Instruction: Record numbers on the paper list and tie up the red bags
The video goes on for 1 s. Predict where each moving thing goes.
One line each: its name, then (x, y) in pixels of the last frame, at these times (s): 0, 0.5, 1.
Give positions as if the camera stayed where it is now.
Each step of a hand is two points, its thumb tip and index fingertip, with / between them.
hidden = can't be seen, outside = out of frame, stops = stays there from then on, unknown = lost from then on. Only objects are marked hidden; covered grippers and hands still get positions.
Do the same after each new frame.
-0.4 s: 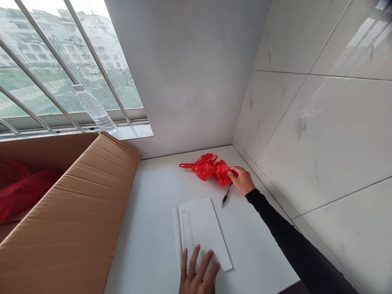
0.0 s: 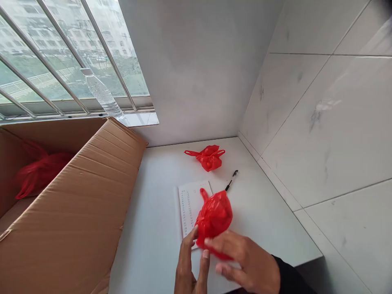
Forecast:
red plastic bag: (214, 219) (213, 240) (214, 243)
left hand: (205, 252)/(199, 229) (193, 251)/(194, 244) (189, 248)/(194, 239)
right hand: (225, 250)/(215, 234) (231, 228)/(227, 227) (227, 235)/(223, 233)

